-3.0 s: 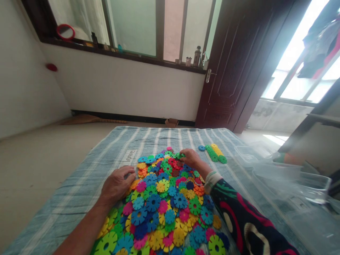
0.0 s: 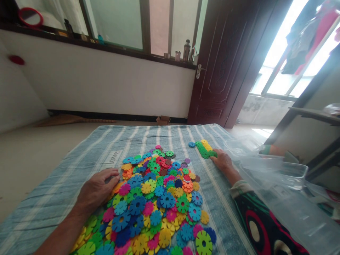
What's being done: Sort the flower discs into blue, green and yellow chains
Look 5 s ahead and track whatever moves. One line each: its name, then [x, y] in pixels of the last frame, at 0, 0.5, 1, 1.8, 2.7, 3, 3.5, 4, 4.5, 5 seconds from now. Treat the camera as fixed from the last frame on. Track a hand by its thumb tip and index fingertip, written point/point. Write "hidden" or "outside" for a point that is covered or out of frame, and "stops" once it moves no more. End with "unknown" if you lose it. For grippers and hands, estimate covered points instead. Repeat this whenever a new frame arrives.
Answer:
green flower disc: [212, 154] [207, 154] [211, 153] [208, 154] [205, 154] [205, 154] [206, 157] stops
right hand: [212, 156]/[212, 151] [204, 157]/[204, 150] [211, 157]/[211, 150] [207, 157]/[208, 152] [202, 157]/[206, 152] [202, 157]/[206, 150] [215, 154]/[214, 152] [212, 155]/[211, 154] [207, 154]/[205, 156] [159, 172]/[155, 170]

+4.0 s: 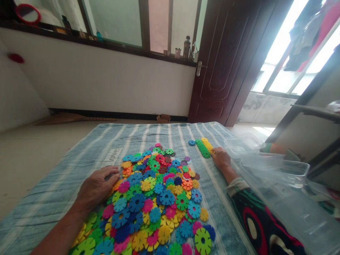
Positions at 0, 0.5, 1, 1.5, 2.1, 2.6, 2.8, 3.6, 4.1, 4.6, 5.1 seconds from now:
green flower disc: hidden hidden [153, 167] [160, 169] [174, 163] [208, 155] stops
left hand: [120, 175]/[121, 174] [119, 176]/[121, 176] [119, 178]/[121, 179] [118, 177]/[121, 177] [118, 176]/[120, 176] [119, 176]/[120, 176] [119, 176]/[120, 176] [120, 176]/[121, 176] [120, 178]/[121, 178] [139, 194]/[139, 176] [129, 177]/[129, 176]
right hand: [212, 153]/[212, 152] [207, 152]/[205, 154] [159, 170]/[155, 167] [162, 166]/[159, 167] [171, 157]/[170, 159] [211, 154]/[209, 153] [210, 154]/[208, 152] [205, 157]/[207, 152] [208, 155]/[209, 152] [209, 156]/[207, 157] [208, 157]/[206, 159]

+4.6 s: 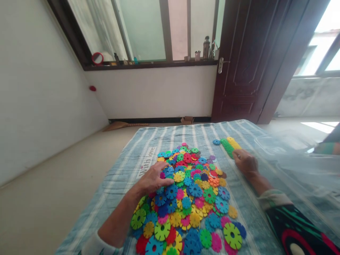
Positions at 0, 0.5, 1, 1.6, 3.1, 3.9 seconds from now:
yellow flower disc: hidden [161, 164] [160, 164] [167, 163] [239, 147] [238, 148]
left hand: [172, 180]/[171, 167] [164, 166]/[164, 166] [161, 163]/[162, 165] [170, 163]/[170, 168] [194, 181]/[194, 177] [194, 185]/[195, 181]
right hand: [235, 153]/[233, 154] [234, 155]/[232, 156] [233, 155]/[231, 157] [226, 156]/[224, 158] [239, 153]/[239, 157] [234, 157]/[237, 153]

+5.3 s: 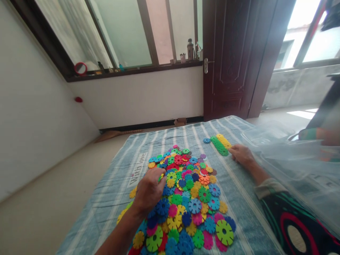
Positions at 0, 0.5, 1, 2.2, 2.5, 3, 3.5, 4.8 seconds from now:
yellow flower disc: hidden [161, 176] [160, 172] [220, 136] [227, 144] [228, 145] [228, 144] hidden
yellow flower disc: hidden hidden [161, 177] [177, 181] [178, 182] [179, 182] [179, 182] [228, 141]
green flower disc: hidden [157, 178] [155, 174] [173, 187] [174, 188] [176, 189] [176, 189] [179, 188]
left hand: [165, 177]/[166, 173] [161, 182]/[160, 175] [163, 175]/[160, 170] [179, 177]/[177, 177] [182, 179]/[179, 178] [183, 179]/[180, 179] stops
right hand: [229, 150]/[230, 152] [229, 151]/[230, 153] [229, 149]/[229, 152] [218, 143]/[222, 139] [227, 144]/[232, 143] [230, 146]/[230, 142] [230, 145]/[231, 140] [231, 140]/[229, 142]

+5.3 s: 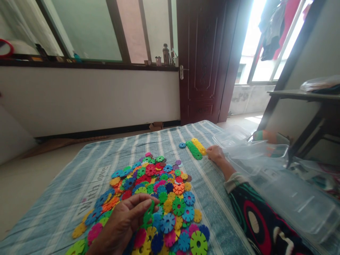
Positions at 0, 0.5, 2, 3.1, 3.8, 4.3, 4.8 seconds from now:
yellow flower disc: hidden hidden hidden outside outside [167, 214] [206, 152]
left hand: [156, 199]/[157, 201] [157, 200]/[156, 202] [146, 199]/[148, 202] [83, 254]/[79, 252] outside [165, 220]/[164, 229] [95, 199]/[92, 206]
right hand: [207, 153]/[206, 156] [204, 155]/[207, 152] [150, 208]/[150, 205] [193, 196]/[192, 197] [189, 199]/[188, 200] [169, 218]/[168, 223] [210, 153]/[208, 153]

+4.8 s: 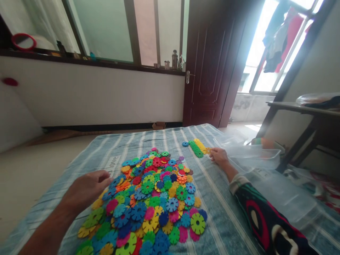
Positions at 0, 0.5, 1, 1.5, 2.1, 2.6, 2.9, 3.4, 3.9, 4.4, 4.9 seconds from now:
yellow flower disc: hidden hidden hidden hidden [94, 216] [85, 230] [91, 235] [136, 210] [173, 190] [207, 152] [205, 153]
lime green flower disc: hidden hidden hidden [97, 227] [97, 227] [99, 227] [102, 215] [143, 182] [164, 179] [154, 180] [151, 183]
left hand: [112, 178]/[108, 185] [106, 188]/[100, 197] [106, 195]/[101, 199] [98, 215]/[99, 211] [98, 211]/[101, 204] [88, 248]/[93, 234] [100, 226]/[90, 231] [147, 189]/[134, 200] [170, 181]/[161, 195] [157, 185]/[145, 195] [156, 186]/[150, 195]
right hand: [210, 152]/[209, 152] [206, 152]/[205, 152] [206, 154]/[207, 150] [209, 159]/[210, 156] [208, 171]/[207, 168] [208, 172]/[207, 169] [208, 172]/[206, 169] [185, 184]/[184, 187] [177, 188]/[177, 190] [209, 152]/[209, 153] [208, 154]/[207, 153]

